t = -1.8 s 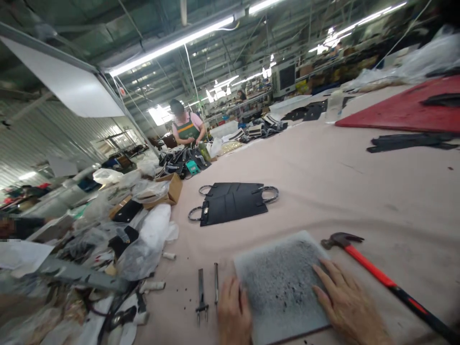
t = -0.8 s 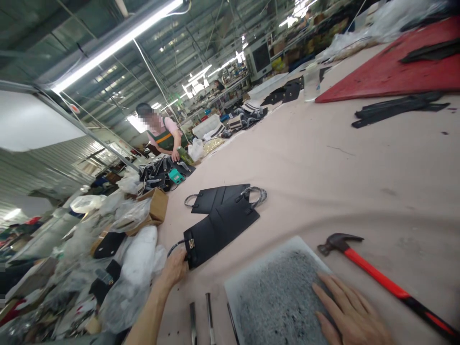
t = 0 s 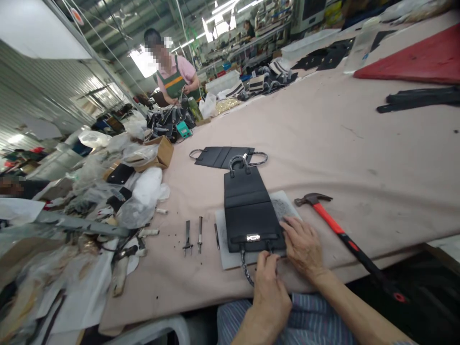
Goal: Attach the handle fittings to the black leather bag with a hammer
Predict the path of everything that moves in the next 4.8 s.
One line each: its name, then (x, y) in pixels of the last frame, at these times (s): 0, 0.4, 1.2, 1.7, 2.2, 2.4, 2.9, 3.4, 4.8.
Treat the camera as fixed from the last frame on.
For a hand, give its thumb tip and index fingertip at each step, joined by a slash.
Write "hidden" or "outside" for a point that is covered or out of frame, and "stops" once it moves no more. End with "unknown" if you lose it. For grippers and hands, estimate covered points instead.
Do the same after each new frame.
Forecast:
two-pronged metal punch: (188, 237) (188, 237) (188, 237) (192, 236) (186, 235) (180, 234) (235, 225) (251, 235) (257, 236)
left hand: (278, 284)/(283, 259) (275, 275)/(278, 251) (273, 291)/(280, 274) (190, 237)/(185, 241) (191, 234)/(185, 241) (188, 232)/(185, 236) (247, 229)/(241, 225) (265, 233)/(263, 229) (270, 233)/(270, 232)
right hand: (287, 234)/(278, 223) (285, 234)/(270, 222) (276, 242)/(272, 231) (275, 241)/(272, 230) (277, 239)/(271, 229) (275, 238)/(271, 229) (286, 243)/(277, 229) (286, 243)/(279, 234) (287, 241)/(280, 233)

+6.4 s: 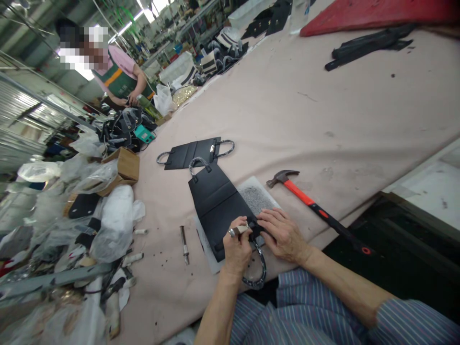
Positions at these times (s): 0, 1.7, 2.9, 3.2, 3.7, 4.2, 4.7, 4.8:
two-pronged metal punch: (240, 230) (245, 222) (240, 221) (188, 229) (193, 261) (199, 261) (204, 258) (204, 256)
left hand: (246, 229)/(248, 226) (249, 230)/(251, 229) (243, 223)/(245, 223) (199, 229)/(201, 223) (204, 257)/(204, 252) (208, 257)/(208, 252) (211, 255)/(212, 251) (210, 254)/(212, 250)

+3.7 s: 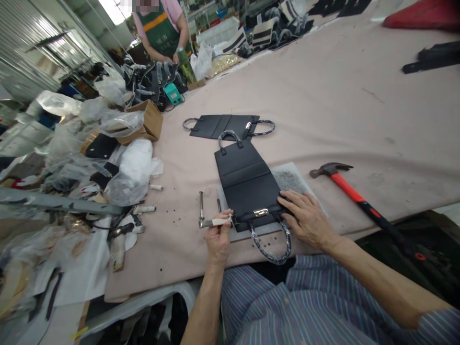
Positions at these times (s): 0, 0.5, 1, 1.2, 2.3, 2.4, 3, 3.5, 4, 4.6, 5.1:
red and black claw hammer: (362, 202) (362, 202) (362, 202) (362, 202) (362, 202) (362, 202) (358, 198) (356, 198) (363, 191) (394, 164) (300, 230)
two-pronged metal punch: (216, 222) (222, 222) (227, 221) (228, 219) (232, 217) (234, 215) (231, 214) (233, 214) (236, 213) stops
left hand: (229, 220)/(228, 218) (234, 222)/(233, 218) (236, 221)/(237, 218) (236, 220)/(238, 217) (236, 219)/(241, 217) (237, 219)/(241, 215) (236, 218)/(239, 213) (237, 219)/(240, 213) (239, 221)/(243, 215) stops
right hand: (285, 213)/(277, 200) (284, 213)/(276, 199) (285, 212)/(276, 199) (285, 213)/(275, 199) (285, 212)/(277, 200) (285, 213)/(278, 200) (343, 206)/(340, 196) (349, 206)/(349, 197) unknown

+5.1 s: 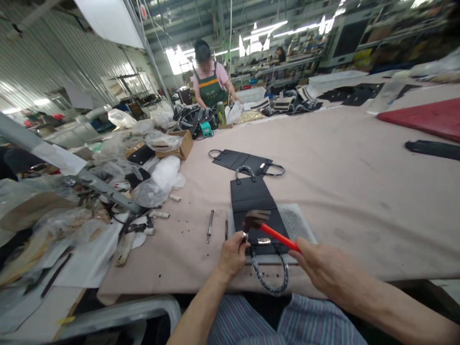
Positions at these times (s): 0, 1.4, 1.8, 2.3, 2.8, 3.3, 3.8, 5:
red and black claw hammer: (296, 247) (354, 243) stops
two-pronged metal punch: (245, 235) (226, 229) (211, 223) (199, 222) (200, 227) stops
left hand: (244, 242)/(249, 238) (237, 232)/(239, 230) (221, 223)/(223, 226) (207, 234)/(206, 231) (249, 246)/(253, 249) (235, 251)/(252, 253) (246, 261)/(257, 251) (211, 221)/(211, 221)
right hand: (301, 242)/(312, 252) (280, 238)/(275, 236) (280, 239)/(274, 237) (278, 239)/(273, 239) (272, 242)/(272, 246) (288, 243)/(288, 255) (291, 251)/(279, 251) (287, 248)/(278, 237)

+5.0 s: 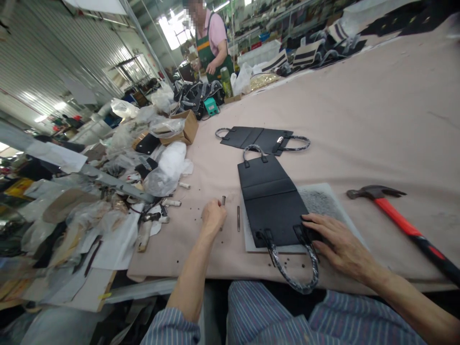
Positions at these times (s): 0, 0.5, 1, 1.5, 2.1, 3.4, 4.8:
round metal hole punch: (222, 209) (226, 210) (245, 213) (241, 222) (255, 226) (272, 236) (278, 226)
left hand: (223, 209)/(223, 209) (231, 211)/(225, 211) (251, 215)/(246, 209) (249, 225)/(250, 219) (264, 229)/(266, 224) (276, 236)/(281, 234) (278, 232)/(283, 230)
right hand: (315, 239)/(303, 226) (315, 239)/(303, 225) (316, 240)/(304, 225) (316, 240)/(303, 225) (315, 240)/(303, 225) (317, 239)/(304, 224) (399, 231)/(408, 234)

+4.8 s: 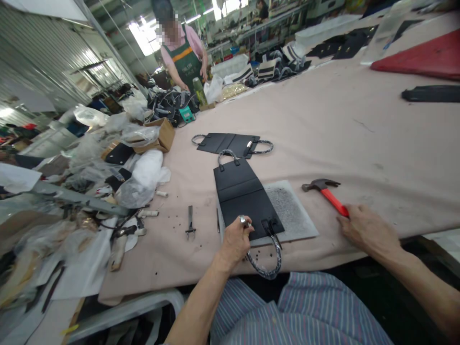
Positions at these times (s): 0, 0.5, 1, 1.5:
red and black claw hammer: (348, 215) (330, 204) (327, 228) (335, 215)
right hand: (337, 213)/(343, 214) (312, 205)/(316, 216) (306, 235)/(312, 241) (325, 211)/(333, 222)

